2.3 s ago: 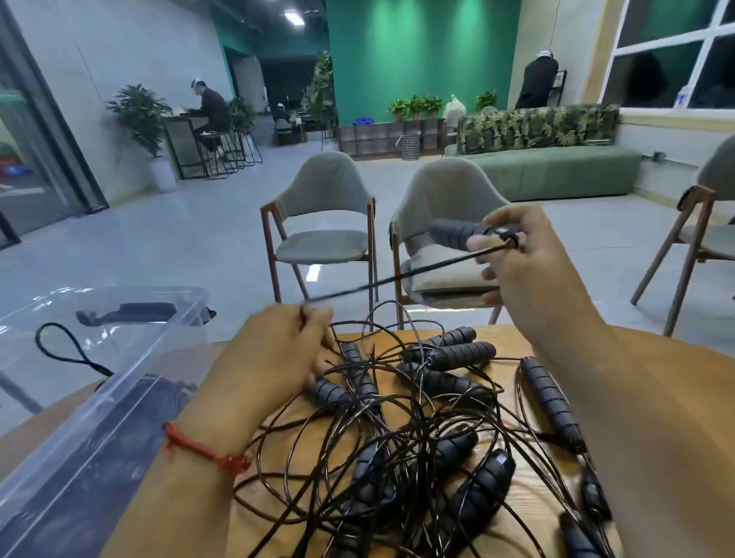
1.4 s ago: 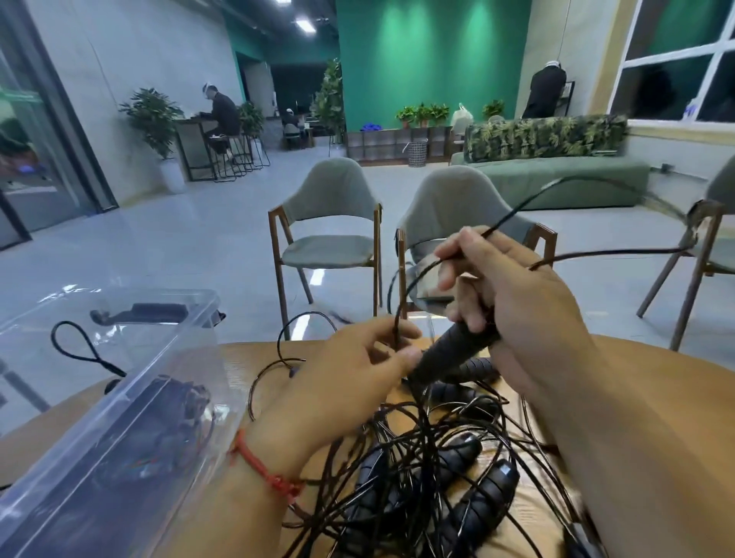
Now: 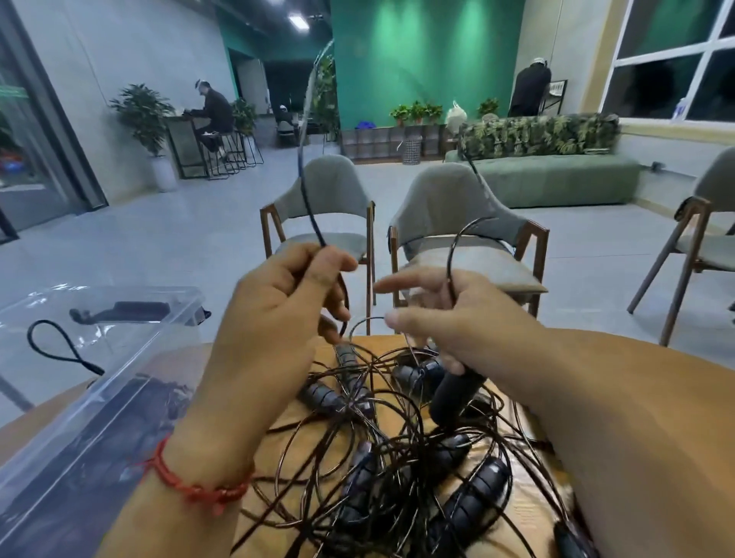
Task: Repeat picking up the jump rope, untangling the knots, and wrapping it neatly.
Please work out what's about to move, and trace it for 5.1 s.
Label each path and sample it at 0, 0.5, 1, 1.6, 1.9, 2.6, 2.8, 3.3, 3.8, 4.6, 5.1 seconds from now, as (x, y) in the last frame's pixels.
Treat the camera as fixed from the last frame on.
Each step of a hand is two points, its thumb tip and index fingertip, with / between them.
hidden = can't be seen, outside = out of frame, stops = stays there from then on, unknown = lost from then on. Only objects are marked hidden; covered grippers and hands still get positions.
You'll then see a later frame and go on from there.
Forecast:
black jump rope with foam handles: (455, 394) (448, 390) (448, 368) (439, 405) (440, 396) (433, 416) (438, 406) (457, 302) (457, 318) (446, 390) (438, 305)
left hand: (328, 250)/(356, 265) (336, 273)/(347, 253) (379, 321)/(393, 334) (307, 254)/(330, 262) (333, 282)/(343, 265) (345, 272)/(375, 270) (340, 261)/(361, 241) (396, 356)/(413, 363) (415, 378)/(427, 387) (301, 266)/(307, 259) (405, 406)/(415, 411)
right hand: (389, 318)/(379, 291) (399, 273)/(390, 300) (443, 238)/(426, 257) (369, 332)/(362, 328) (396, 281)/(388, 304) (358, 352)/(355, 348) (365, 324)/(367, 353) (440, 154)/(420, 178) (434, 189)/(429, 182) (361, 312)/(369, 328) (420, 166)/(425, 175)

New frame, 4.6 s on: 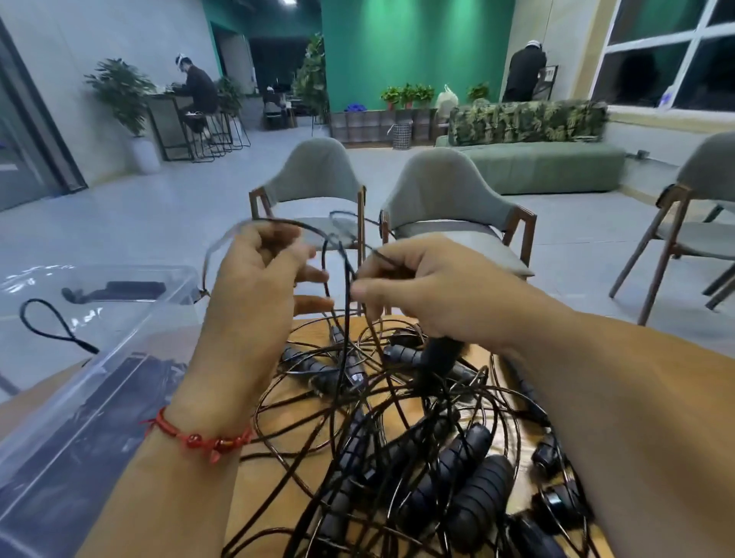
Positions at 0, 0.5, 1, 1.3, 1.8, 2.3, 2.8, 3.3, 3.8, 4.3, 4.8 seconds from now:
black jump rope with foam handles: (439, 359) (432, 279) (442, 376) (438, 379) (428, 285) (433, 354) (435, 334) (428, 287) (440, 355) (430, 316) (430, 318)
left hand: (300, 243)/(306, 236) (400, 374)/(410, 379) (300, 230)/(314, 236) (252, 213)/(265, 212) (374, 329)/(386, 329) (308, 226)/(328, 218) (341, 267)/(351, 254) (375, 322)/(382, 324) (315, 255)/(337, 233) (277, 296)/(300, 312) (393, 293)/(396, 299)
right hand: (359, 286)/(366, 302) (416, 145)/(421, 154) (368, 309)/(367, 317) (360, 320)/(357, 329) (410, 152)/(415, 164) (374, 301)/(363, 285) (389, 227)/(389, 250) (422, 151)/(422, 174) (355, 281)/(365, 285) (435, 192)/(431, 201) (460, 206)/(440, 224)

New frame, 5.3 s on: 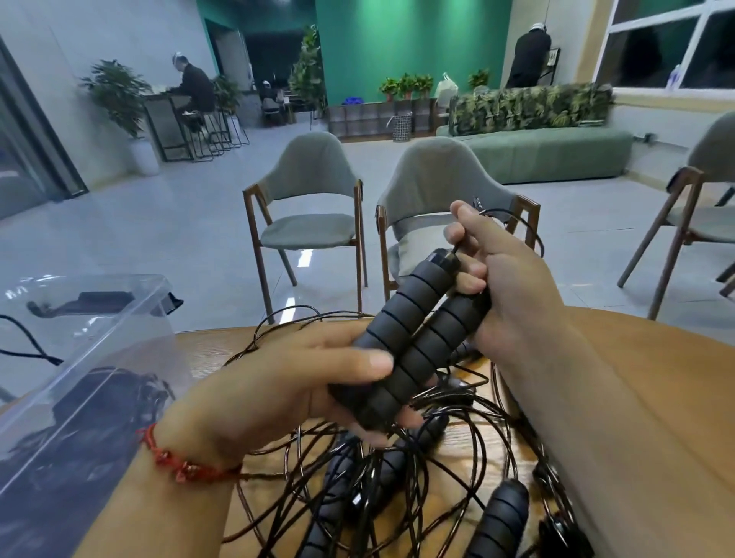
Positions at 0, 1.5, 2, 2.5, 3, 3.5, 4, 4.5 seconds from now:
black jump rope with foam handles: (416, 339) (208, 249) (215, 178) (240, 196) (253, 173) (246, 184) (225, 125) (240, 57)
left hand: (391, 363)/(424, 351) (185, 229)/(228, 251) (202, 162)/(246, 193) (228, 180)/(264, 215) (239, 147)/(283, 187) (201, 137)/(251, 172) (161, 57)/(239, 117) outside
right hand: (457, 210)/(453, 216) (454, 60)/(433, 59) outside (393, 151)/(398, 147) (401, 298)/(386, 297) (399, 239)/(396, 246) (427, 191)/(408, 182) (313, 195)/(327, 204)

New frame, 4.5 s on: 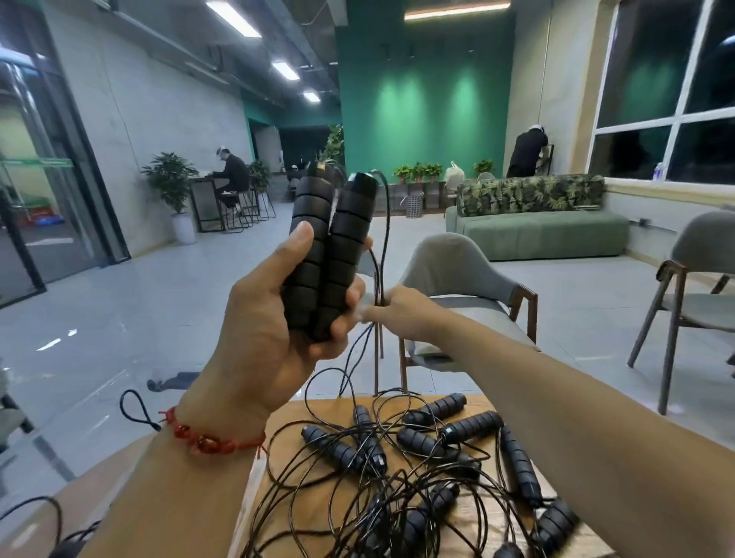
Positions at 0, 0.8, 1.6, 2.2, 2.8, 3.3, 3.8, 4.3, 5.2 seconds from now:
black jump rope with foam handles: (331, 251) (316, 230) (325, 256) (318, 301) (323, 288) (298, 237) (280, 265) (332, 374) (415, 263)
left hand: (311, 232)/(366, 249) (355, 258)/(355, 257) (364, 275)/(363, 272) (347, 317)/(344, 314) (340, 269)/(351, 260) (325, 257)/(331, 244) (314, 298)/(325, 289) (348, 410)/(324, 400) (443, 307)/(439, 297)
right hand: (359, 312)/(367, 315) (386, 291)/(386, 255) (404, 188)/(391, 196) (402, 200)/(392, 194) (374, 285)/(368, 297) (404, 379)/(420, 344) (447, 296)/(437, 324) (419, 154)/(411, 159) (379, 140)/(350, 154)

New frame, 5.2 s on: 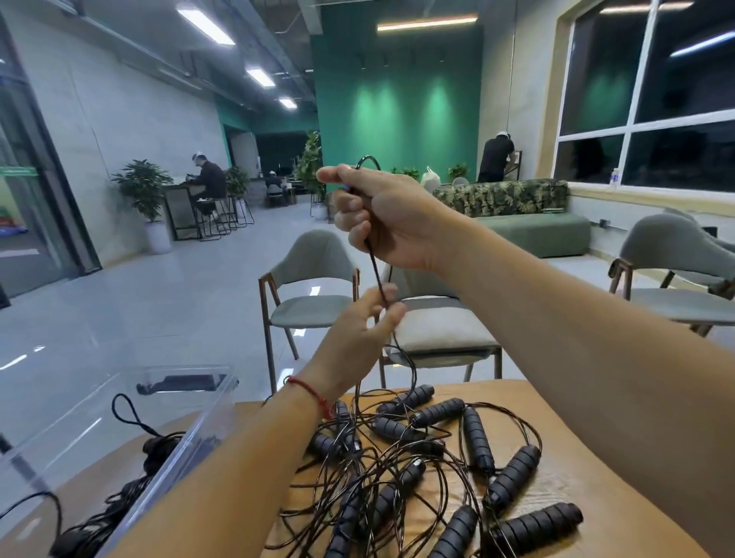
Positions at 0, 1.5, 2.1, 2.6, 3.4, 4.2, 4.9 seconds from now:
black jump rope with foam handles: (377, 270) (352, 273) (392, 246) (348, 310) (332, 299) (362, 297) (401, 292)
left hand: (402, 306)/(400, 299) (327, 215)/(347, 226) (364, 392)/(343, 384) (334, 271)/(347, 291) (299, 247)/(311, 252) (342, 340)/(350, 346) (378, 414)/(386, 370)
right hand: (342, 172)/(319, 184) (348, 305)/(349, 314) (389, 170)/(380, 185) (386, 246)/(363, 265) (342, 310)/(327, 305) (376, 188)/(373, 205) (382, 178)/(374, 190)

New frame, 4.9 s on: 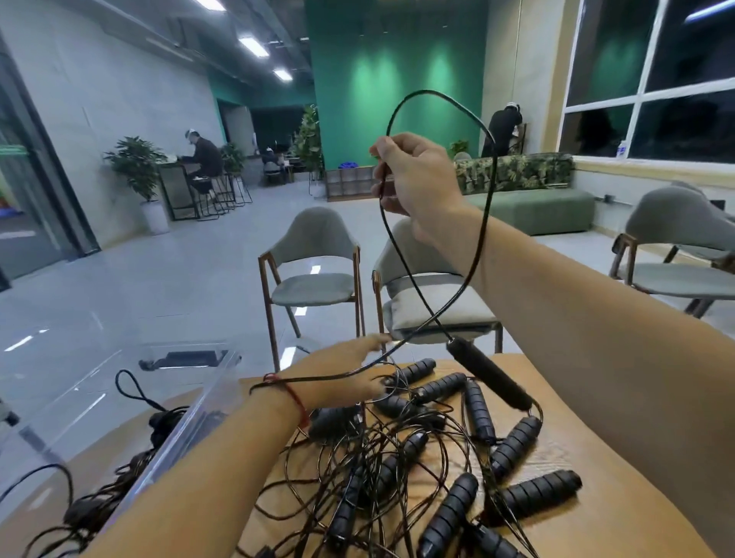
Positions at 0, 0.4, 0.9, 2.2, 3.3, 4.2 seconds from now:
black jump rope with foam handles: (404, 265) (385, 286) (371, 318) (348, 308) (406, 273) (382, 319)
left hand: (381, 387)/(389, 344) (340, 401)/(327, 406) (320, 260)/(334, 285) (286, 265)/(297, 262) (315, 297)/(324, 311) (355, 186)/(371, 201)
right hand: (384, 143)/(375, 156) (371, 212)/(367, 221) (381, 309)/(369, 305) (419, 300)/(422, 294) (387, 260)/(389, 267) (354, 333)/(360, 308)

